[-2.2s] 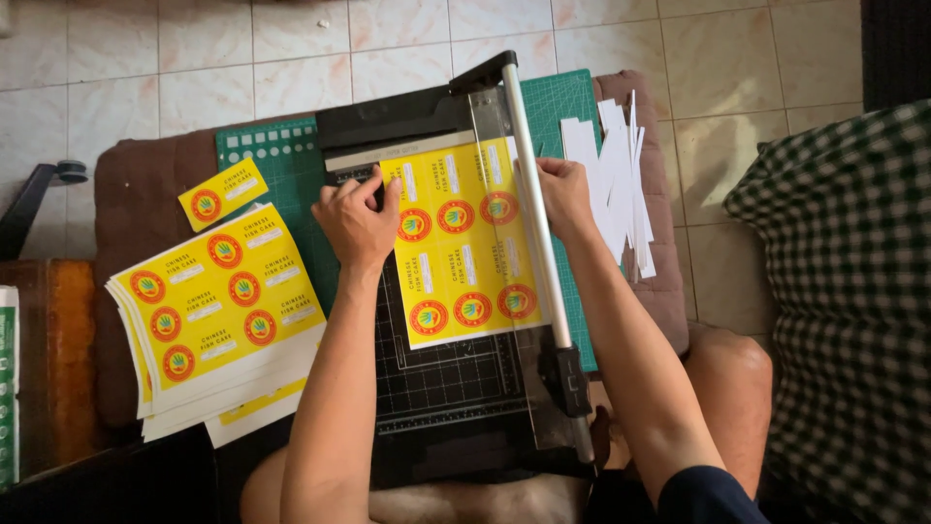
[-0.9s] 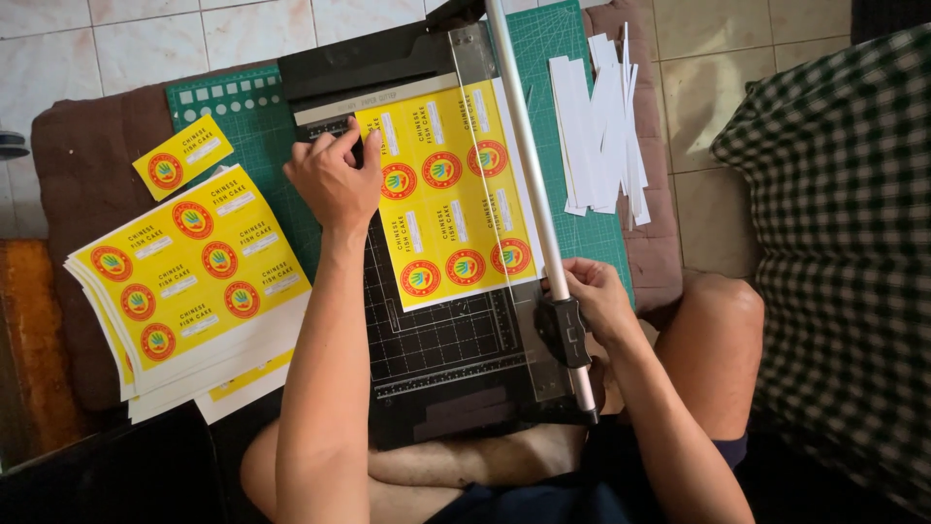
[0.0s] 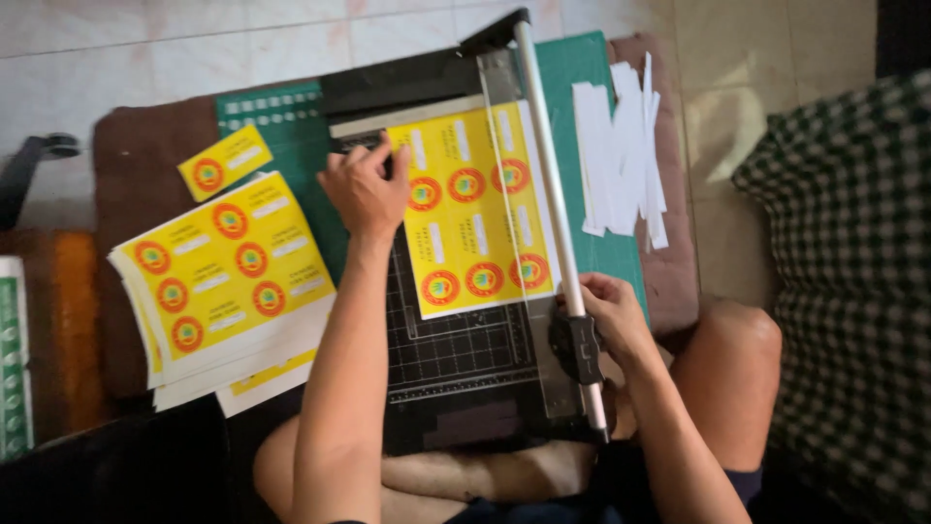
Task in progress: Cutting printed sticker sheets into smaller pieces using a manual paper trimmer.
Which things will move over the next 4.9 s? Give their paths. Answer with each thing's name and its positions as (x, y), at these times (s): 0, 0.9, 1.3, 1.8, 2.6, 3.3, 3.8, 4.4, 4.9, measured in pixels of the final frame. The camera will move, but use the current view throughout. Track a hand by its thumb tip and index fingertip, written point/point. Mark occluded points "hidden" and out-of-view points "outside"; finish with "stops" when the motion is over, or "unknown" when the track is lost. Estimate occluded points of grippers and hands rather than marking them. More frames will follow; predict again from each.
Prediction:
bunch of yellow sticker sheets: (470, 210) (474, 213) (474, 214) (474, 208) (476, 206) (474, 204) (470, 203) (475, 205) (447, 240)
black trimmer blade slider: (577, 348) (577, 348) (577, 348) (577, 348) (577, 348) (568, 281) (531, 58) (520, 52) (520, 52)
left hand: (408, 152)/(392, 139) (411, 148)/(403, 147) (435, 182)/(404, 147) (445, 189)/(408, 143) (459, 196)/(409, 141) (450, 195)/(404, 134) (450, 192)/(402, 132) (447, 192)/(403, 136) (427, 229)/(385, 168)
right hand: (564, 287)/(561, 291) (565, 286)/(560, 287) (566, 286)/(563, 287) (572, 292)/(568, 296) (602, 304)/(587, 316) (560, 299)/(594, 304) (515, 84)/(539, 80) (598, 160)/(580, 170) (658, 369)/(640, 364)

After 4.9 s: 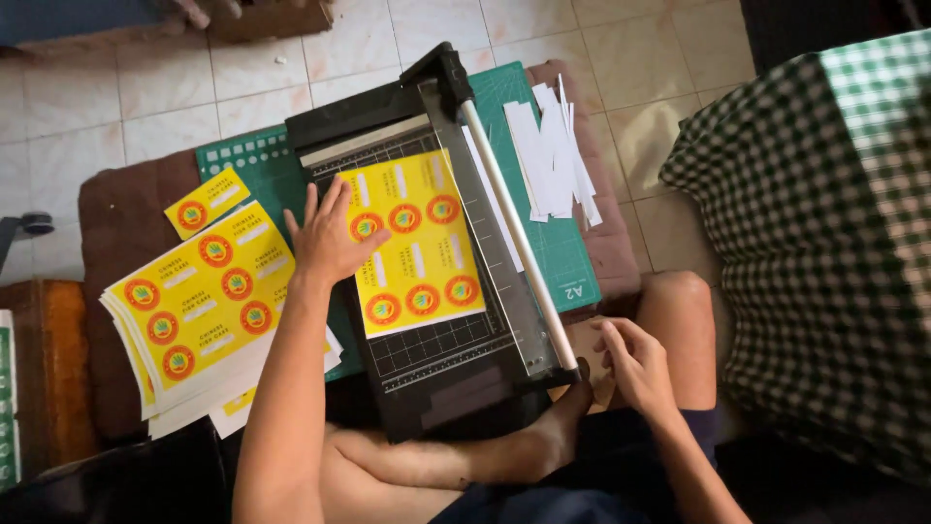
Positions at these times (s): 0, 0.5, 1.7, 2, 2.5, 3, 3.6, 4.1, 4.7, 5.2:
bunch of yellow sticker sheets: (412, 243) (407, 249) (406, 249) (403, 252) (399, 247) (365, 314) (389, 243) (394, 200) (342, 197) (352, 242)
white paper offcut strip: (493, 199) (487, 191) (556, 173) (553, 175) (553, 175) hidden hidden hidden hidden hidden
left hand: (392, 234)/(350, 188) (390, 240)/(349, 196) (388, 240)/(346, 196) (376, 240)/(315, 199) (373, 256)/(358, 261) (373, 278)/(372, 287) (353, 267)/(337, 251) (343, 275)/(307, 273) (332, 227)/(300, 250) (309, 252)/(296, 253)
right hand: (608, 324)/(594, 324) (504, 227)/(498, 222) (535, 174)/(522, 161) (526, 225)/(519, 211) (453, 316)/(453, 286) (385, 290)/(356, 231) (414, 249)/(425, 252) (415, 249)/(422, 253) (359, 246)/(375, 243) (452, 80)/(460, 70)

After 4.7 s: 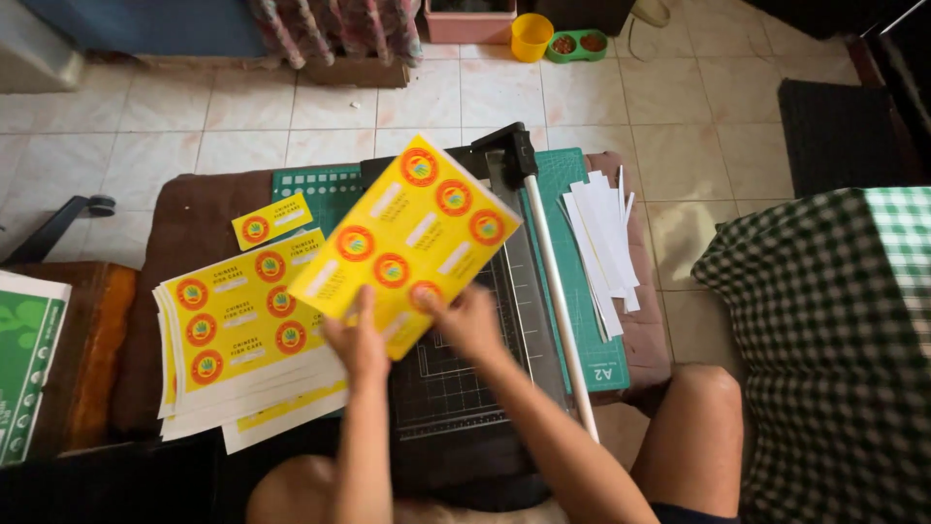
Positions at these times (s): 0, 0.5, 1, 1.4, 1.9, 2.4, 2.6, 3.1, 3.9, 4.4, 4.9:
bunch of yellow sticker sheets: (404, 245) (401, 287) (400, 275) (412, 265) (449, 248) (457, 250) (457, 244) stops
black trimmer blade slider: (519, 157) (522, 156) (569, 383) (558, 378) (558, 380) (574, 386) stops
left hand: (391, 271)/(352, 285) (361, 289)/(347, 287) (364, 271)/(343, 274) (369, 256)/(357, 260) (420, 242)/(409, 231) (419, 243)/(410, 243) (419, 240)/(409, 239) stops
right hand: (410, 293)/(424, 292) (518, 157)/(526, 149) (561, 388)/(581, 342) (522, 363)/(548, 275) (532, 363)/(552, 277) (571, 253)/(577, 241) (529, 219)/(532, 219) (515, 218)/(518, 220) (519, 223)/(520, 221) (519, 223)/(519, 221) (561, 242)/(564, 267)

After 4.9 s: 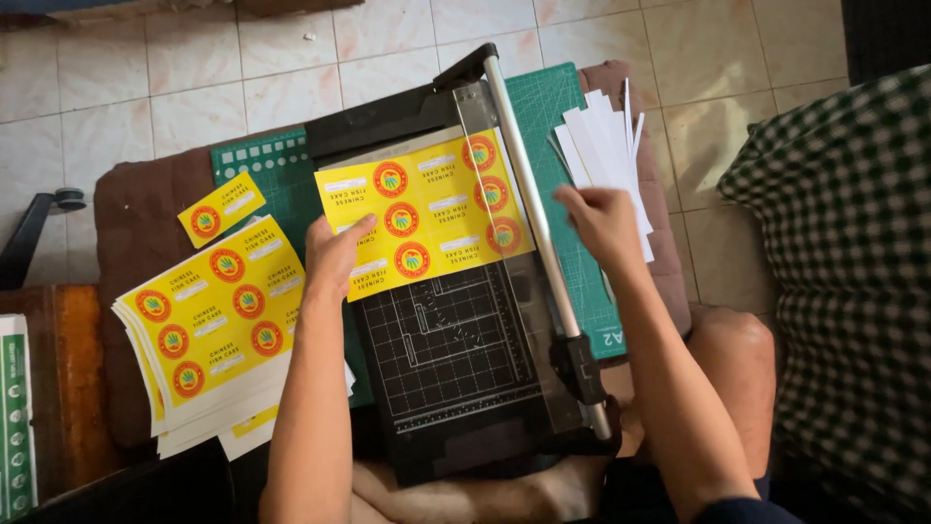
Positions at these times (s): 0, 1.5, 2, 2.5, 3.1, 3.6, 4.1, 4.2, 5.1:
left hand: (381, 218)/(362, 220) (385, 215)/(366, 217) (383, 218)/(362, 214) (461, 204)/(441, 164) (466, 201)/(445, 164) (466, 203)/(445, 164) stops
right hand: (554, 192)/(561, 220) (529, 206)/(539, 191) (504, 190)/(529, 161) (501, 188)/(523, 161) (489, 136)/(492, 145) (485, 132)/(489, 142) (550, 230)/(547, 232) (557, 273)/(549, 273) (565, 358)/(601, 364)

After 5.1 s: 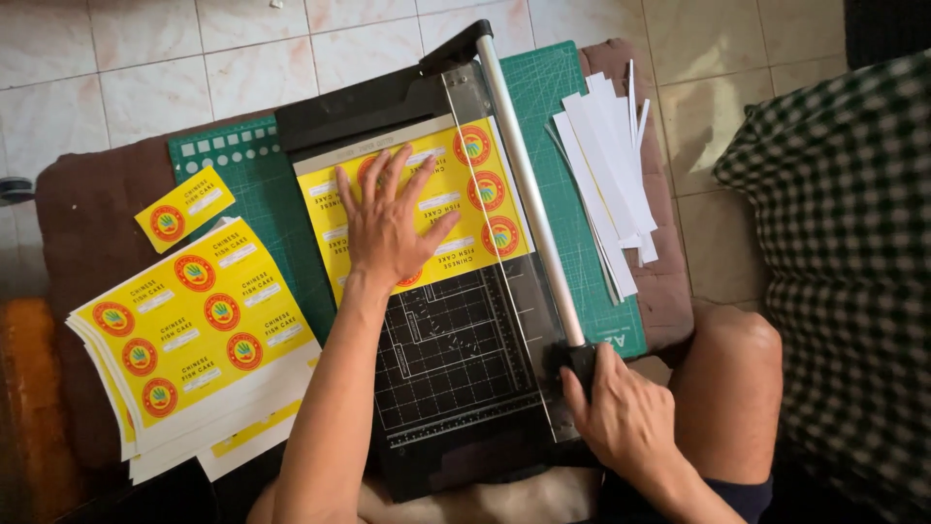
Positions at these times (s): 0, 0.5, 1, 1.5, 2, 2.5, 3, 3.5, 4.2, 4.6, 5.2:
bunch of yellow sticker sheets: (416, 211) (409, 212) (418, 211) (412, 211) (414, 217) (421, 214) (415, 215) (388, 234) (395, 299) (415, 320) (358, 298)
black trimmer blade slider: (577, 373) (544, 253) (547, 254) (545, 250) (487, 62) (488, 78) (488, 78) (488, 78) (488, 78) (488, 78) (480, 70)
thin white and yellow offcut strip: hidden hidden hidden hidden (521, 190) (553, 193) (592, 213) hidden hidden hidden hidden
left hand: (457, 214)/(435, 158) (459, 210)/(432, 162) (489, 168)/(443, 152) (482, 170)/(428, 51) (473, 176)/(426, 51) (371, 242)/(271, 212) (366, 252)/(312, 239) (342, 268)/(300, 256) (197, 425)/outside (359, 343)/(342, 332) (322, 318)/(309, 315)
right hand: (565, 371)/(602, 377) (525, 254)/(561, 258) (529, 255)/(564, 256) (528, 252)/(560, 253) (468, 64)/(504, 69) (541, 214)/(545, 186) (590, 209)/(570, 196) (570, 354)/(563, 336) (457, 284)/(476, 242) (485, 307)/(510, 284) (462, 76)/(491, 24)

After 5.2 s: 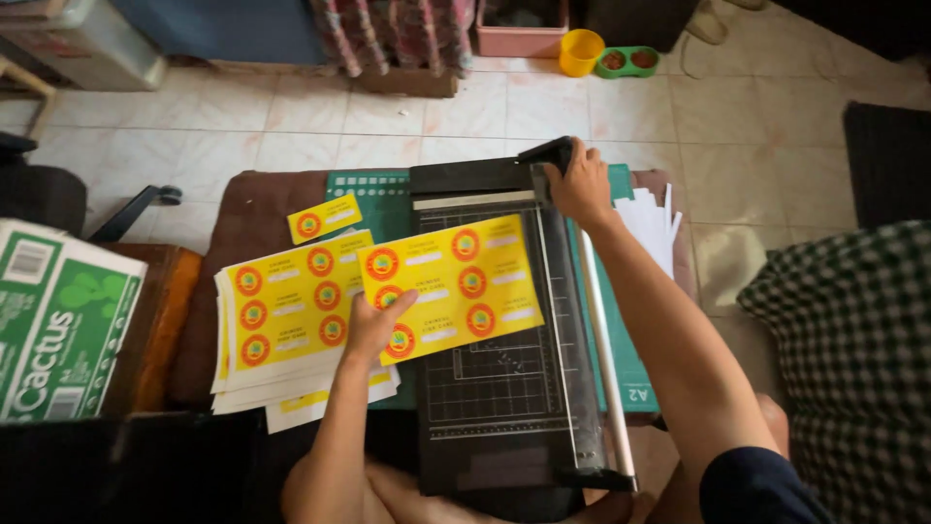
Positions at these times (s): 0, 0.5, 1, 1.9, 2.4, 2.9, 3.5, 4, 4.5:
bunch of yellow sticker sheets: (449, 288) (458, 279) (454, 295) (440, 297) (436, 280) (456, 271) (536, 264) (568, 246) (574, 243)
black trimmer blade slider: (560, 166) (558, 166) (558, 166) (577, 231) (606, 394) (591, 369) (606, 395) stops
left hand: (422, 294)/(410, 293) (428, 290)/(415, 284) (429, 310)/(419, 307) (416, 298)/(393, 305) (418, 280)/(394, 287) (437, 275)/(408, 285) (516, 266)/(490, 262) (524, 242)/(486, 210) (526, 279)/(517, 225)
right hand: (547, 168)/(573, 140) (509, 254)/(523, 231) (487, 294)/(502, 285) (566, 234)/(573, 209) (572, 377)/(608, 327) (560, 349)/(588, 280) (597, 250)/(622, 240) (599, 235)/(607, 241) (606, 235)/(613, 240)

